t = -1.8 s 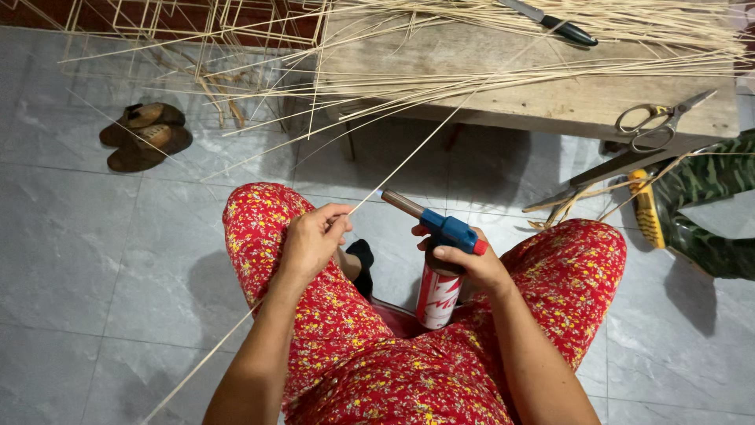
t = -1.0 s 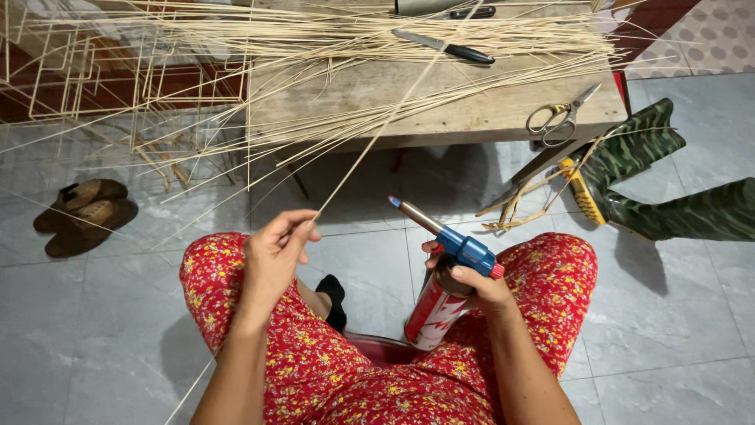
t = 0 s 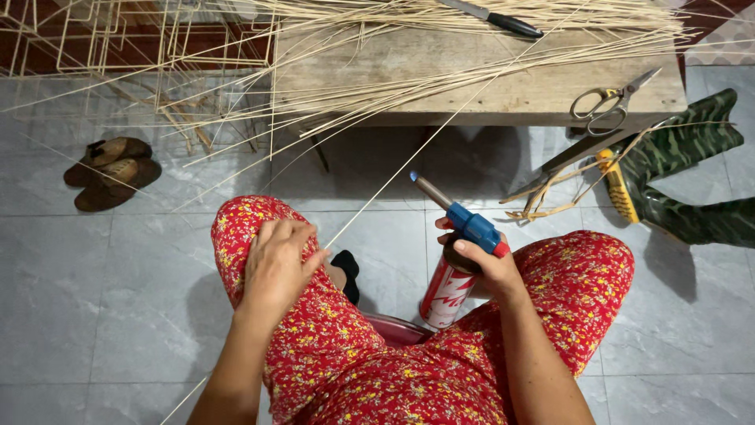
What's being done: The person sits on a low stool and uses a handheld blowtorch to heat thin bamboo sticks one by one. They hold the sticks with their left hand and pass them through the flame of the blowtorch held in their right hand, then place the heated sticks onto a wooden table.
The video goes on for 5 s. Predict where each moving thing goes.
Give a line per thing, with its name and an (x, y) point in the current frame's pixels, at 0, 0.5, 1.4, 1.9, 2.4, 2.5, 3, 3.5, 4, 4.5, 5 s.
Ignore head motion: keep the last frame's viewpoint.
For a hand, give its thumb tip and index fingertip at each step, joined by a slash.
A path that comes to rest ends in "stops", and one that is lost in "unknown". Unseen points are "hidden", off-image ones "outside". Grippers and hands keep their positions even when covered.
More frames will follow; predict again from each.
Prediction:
blowtorch with red gas canister: (460, 256) (443, 264) (437, 260) (431, 263) (446, 246) (445, 249) (446, 245) (437, 253) (412, 256) (414, 245) (421, 219)
thin bamboo stick: (366, 207) (352, 214) (343, 219) (344, 214) (346, 211) (344, 210) (341, 209) (375, 184) (378, 211) (374, 218) (321, 173)
left hand: (325, 253)/(313, 227) (320, 251)/(313, 246) (316, 245)/(311, 242) (317, 240)/(311, 238) (316, 237)/(310, 235) (315, 236)/(309, 234) (311, 236)/(306, 234) (315, 236)/(314, 228) (326, 250)/(330, 241) (329, 260)/(333, 252) (282, 225)/(287, 214)
right hand: (458, 244)/(449, 223) (436, 257)/(426, 232) (430, 253)/(419, 230) (423, 263)/(411, 238) (446, 232)/(443, 207) (446, 236)/(439, 210) (449, 233)/(444, 209) (440, 243)/(426, 216) (401, 244)/(386, 213) (407, 233)/(392, 210) (411, 219)/(399, 166)

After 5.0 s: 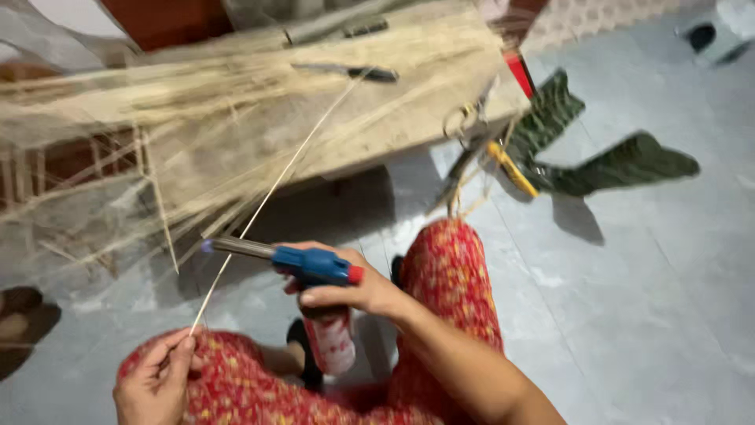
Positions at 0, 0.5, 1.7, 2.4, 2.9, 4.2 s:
blowtorch with red gas canister: (319, 295) (355, 271) (345, 272) (325, 301) (337, 297) (341, 297)
thin bamboo stick: (219, 274) (247, 251) (234, 273) (289, 284) (243, 297) (239, 296)
left hand: (188, 342)/(192, 328) (214, 303)/(215, 294) (215, 307)/(217, 297) (261, 332)/(263, 318) (205, 384)/(208, 368) (216, 357)/(218, 342)
right hand: (308, 300)/(286, 253) (345, 270)/(334, 245) (334, 264)/(325, 239) (315, 298)/(299, 272) (328, 295)/(310, 266) (332, 296)/(317, 269)

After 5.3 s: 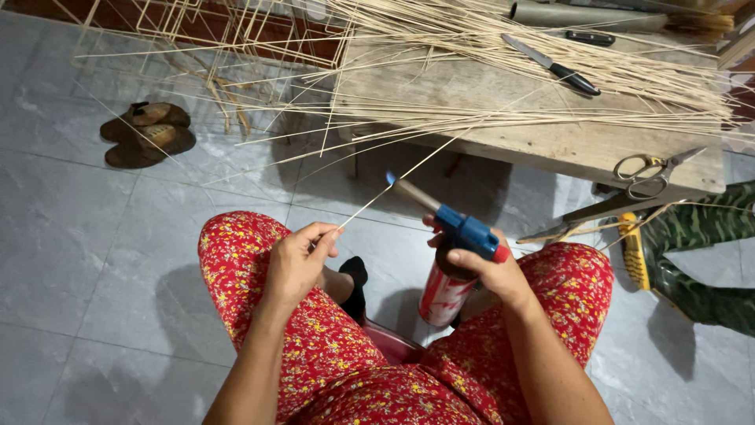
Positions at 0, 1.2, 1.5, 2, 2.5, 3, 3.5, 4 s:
blowtorch with red gas canister: (457, 259) (439, 265) (456, 251) (430, 276) (459, 255) (495, 235) (510, 225) (493, 235)
thin bamboo stick: (368, 204) (366, 201) (362, 199) (367, 200) (369, 192) (383, 184) (400, 171) (428, 218)
left hand: (333, 234)/(338, 227) (335, 231)/(334, 223) (326, 231)/(335, 217) (331, 229)/(332, 225) (307, 238)/(309, 233) (287, 245)/(292, 238) (272, 251)/(277, 244) (258, 288)/(267, 284)
right hand: (449, 256)/(437, 219) (428, 265)/(416, 236) (448, 243)/(441, 215) (416, 280)/(403, 253) (449, 245)/(442, 221) (495, 218)/(495, 192) (516, 207)/(514, 187) (511, 219)/(492, 183)

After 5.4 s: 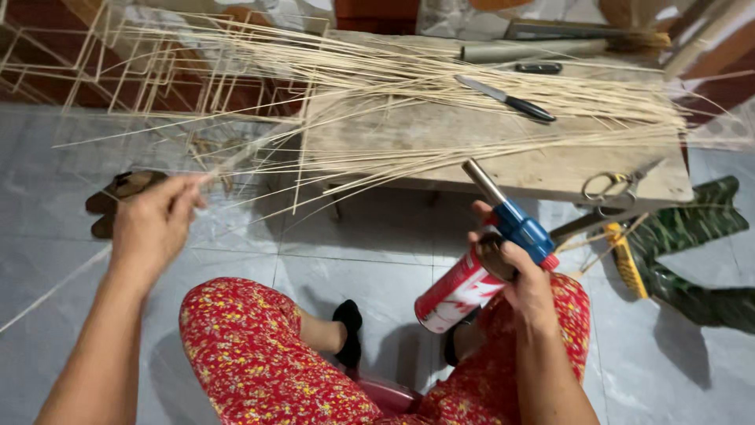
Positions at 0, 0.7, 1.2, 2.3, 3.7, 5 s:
thin bamboo stick: (201, 183) (163, 135) hidden hidden hidden hidden
left hand: (194, 194)/(202, 179) (195, 126)/(198, 119) (213, 128)/(214, 122) (326, 128)/(322, 118) (292, 104)/(287, 96) (302, 92)/(313, 82)
right hand: (506, 246)/(493, 206) (512, 249)/(501, 216) (509, 247)/(497, 222) (507, 252)/(488, 226) (508, 253)/(493, 229) (511, 257)/(497, 236)

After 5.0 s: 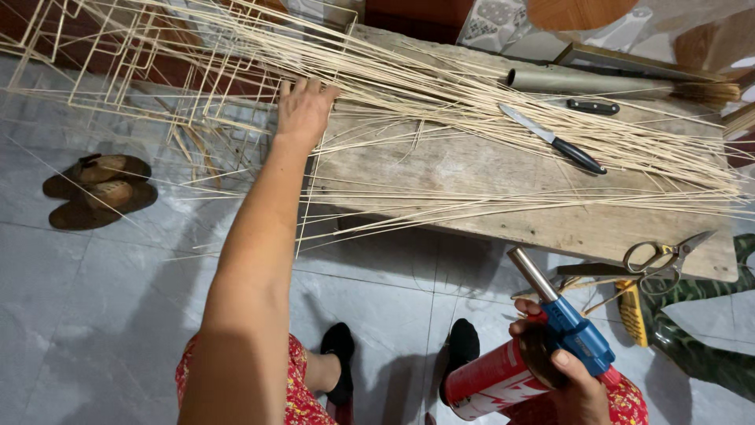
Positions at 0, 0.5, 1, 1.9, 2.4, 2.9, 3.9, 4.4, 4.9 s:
blowtorch with red gas canister: (539, 352) (539, 352) (535, 351) (529, 345) (501, 350) (508, 355) (526, 351) (526, 351) (529, 344)
thin bamboo stick: hidden hidden hidden hidden hidden hidden hidden (483, 177) (466, 164)
left hand: (321, 101)/(336, 90) (326, 109)/(327, 93) (266, 94)/(270, 90) (229, 93)/(233, 88) (406, 206)/(405, 201) (435, 218)/(433, 211) (445, 186)/(445, 181) (456, 178)/(458, 173) (447, 171)/(448, 165)
right hand: (560, 356)/(533, 310) (558, 351)/(531, 306) (555, 351)/(533, 304) (544, 345)/(522, 298) (509, 348)/(497, 307) (508, 346)/(500, 308) (531, 340)/(527, 299) (533, 338)/(531, 298) (542, 332)/(540, 294)

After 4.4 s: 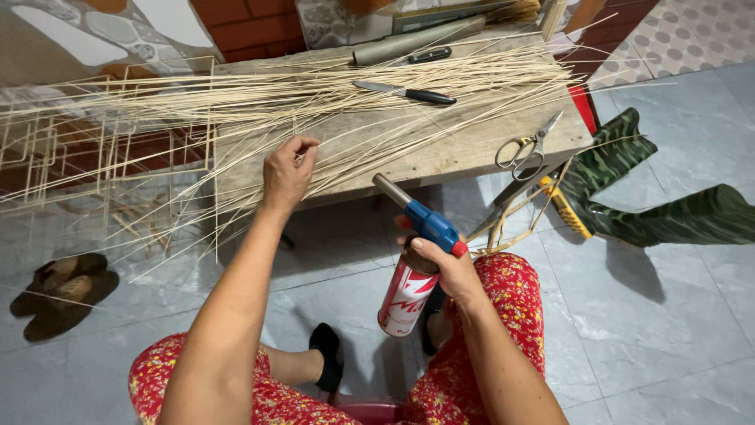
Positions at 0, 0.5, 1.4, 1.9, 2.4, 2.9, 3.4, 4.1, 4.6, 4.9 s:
blowtorch with red gas canister: (420, 257) (424, 252) (426, 249) (425, 247) (409, 261) (399, 261) (403, 258) (409, 258) (416, 255) (424, 243)
thin bamboo stick: (336, 137) (311, 130) (189, 99) (73, 167) (303, 274) (366, 264) (392, 228) (404, 214) (404, 233) (394, 251)
small bunch of thin bamboo sticks: hidden hidden hidden hidden hidden hidden hidden (158, 156) (64, 174) outside
left hand: (314, 146)/(315, 142) (297, 142)/(298, 137) (165, 111)/(166, 114) (64, 180)/(79, 176) (277, 324)/(278, 309) (319, 350)/(320, 334) (314, 284)/(311, 267) (174, 158)/(172, 149) (86, 159)/(88, 162) outside
right hand: (416, 242)/(411, 214) (424, 236)/(417, 208) (425, 231)/(419, 206) (429, 230)/(419, 204) (417, 248)/(395, 214) (402, 250)/(386, 224) (404, 246)/(392, 225) (410, 250)/(402, 221) (420, 246)/(409, 218) (426, 233)/(412, 209)

